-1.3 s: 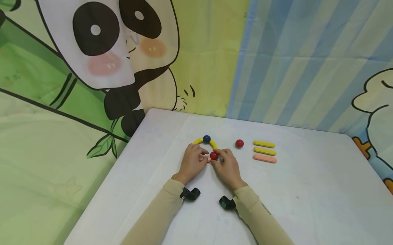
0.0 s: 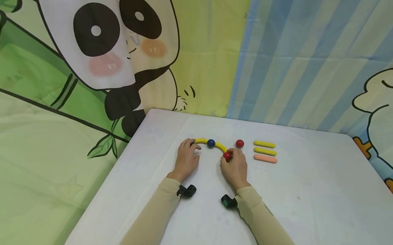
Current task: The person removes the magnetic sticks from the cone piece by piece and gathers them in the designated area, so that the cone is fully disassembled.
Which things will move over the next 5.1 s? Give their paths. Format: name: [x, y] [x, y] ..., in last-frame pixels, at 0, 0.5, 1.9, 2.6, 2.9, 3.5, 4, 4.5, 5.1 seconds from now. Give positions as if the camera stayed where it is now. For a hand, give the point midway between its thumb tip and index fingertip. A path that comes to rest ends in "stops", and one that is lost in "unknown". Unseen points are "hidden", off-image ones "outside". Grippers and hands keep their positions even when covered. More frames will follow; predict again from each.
red ball: [227, 156] [227, 156] [213, 159] [218, 142] [217, 139] stops
curved yellow stick: [221, 147] [219, 147] [203, 154] [203, 154] [203, 154] [203, 154] [203, 154] [203, 154] [210, 156]
curved yellow stick: [201, 141] [198, 141] [175, 146] [176, 147] [176, 147] [176, 147] [176, 147] [176, 147] [185, 147]
blue ball: hidden [188, 144] [169, 150] [169, 150] [169, 150] [169, 150] [169, 150] [169, 150] [176, 149]
left hand: [197, 153] [180, 142] [196, 151] [196, 151] [196, 151] [196, 151] [196, 152] [197, 151] [201, 155]
right hand: [225, 156] [224, 155] [210, 159] [217, 142] [216, 138] [217, 137] [218, 137] [211, 151] [211, 159]

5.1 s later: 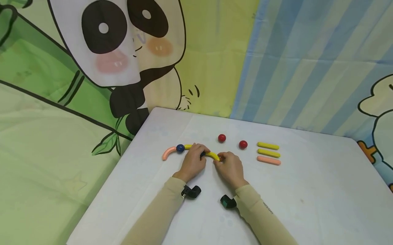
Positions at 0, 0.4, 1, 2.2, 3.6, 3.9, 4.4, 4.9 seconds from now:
curved yellow stick: [214, 156] [216, 155] [228, 159] [269, 167] stops
blue ball: hidden [204, 153] [204, 152] [204, 152] [213, 160] stops
curved yellow stick: [189, 146] [190, 146] [189, 146] [189, 146] [208, 154] [207, 153] stops
blue ball: [180, 148] [183, 149] [182, 148] [182, 149] [194, 150] [193, 149] hidden hidden
curved pink stick: [168, 152] [171, 153] [171, 153] [171, 154] [182, 150] [182, 150] [178, 157] [177, 161]
right hand: [215, 159] [219, 158] [232, 160] [276, 168] [225, 164] [212, 159] stops

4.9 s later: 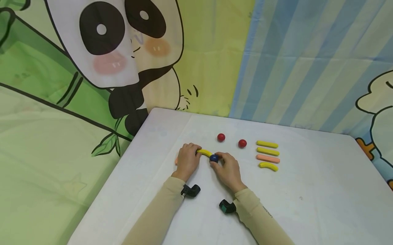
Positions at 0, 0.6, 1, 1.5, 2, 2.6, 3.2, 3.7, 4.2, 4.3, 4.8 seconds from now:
blue ball: [214, 159] [225, 150] [226, 146] stops
curved yellow stick: [204, 152] [204, 152] [204, 152] [204, 152] [204, 152] [210, 156] [218, 159] [226, 157] [230, 159] [233, 160] [256, 168]
right hand: [212, 159] [222, 150] [224, 146] [223, 144] [226, 146] [222, 161] [221, 162] [230, 160] [235, 161] [237, 163] [262, 170]

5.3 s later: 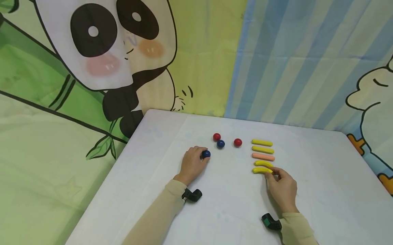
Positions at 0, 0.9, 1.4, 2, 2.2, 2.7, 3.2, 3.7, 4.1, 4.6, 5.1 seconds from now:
blue ball: [206, 154] [209, 154] [214, 159] [218, 162] [222, 160] [223, 161] [227, 158] [230, 149] stops
right hand: [269, 172] [268, 170] [232, 169] [216, 162] [220, 160] [220, 160] [225, 158] [229, 148] [228, 147] [228, 147] [227, 153]

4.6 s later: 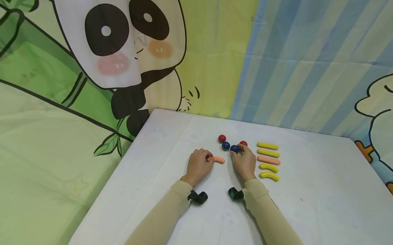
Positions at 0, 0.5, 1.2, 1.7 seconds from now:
curved pink stick: [217, 159] [216, 159] [216, 160] [236, 171]
right hand: [233, 149] [233, 154] [219, 161] [240, 173]

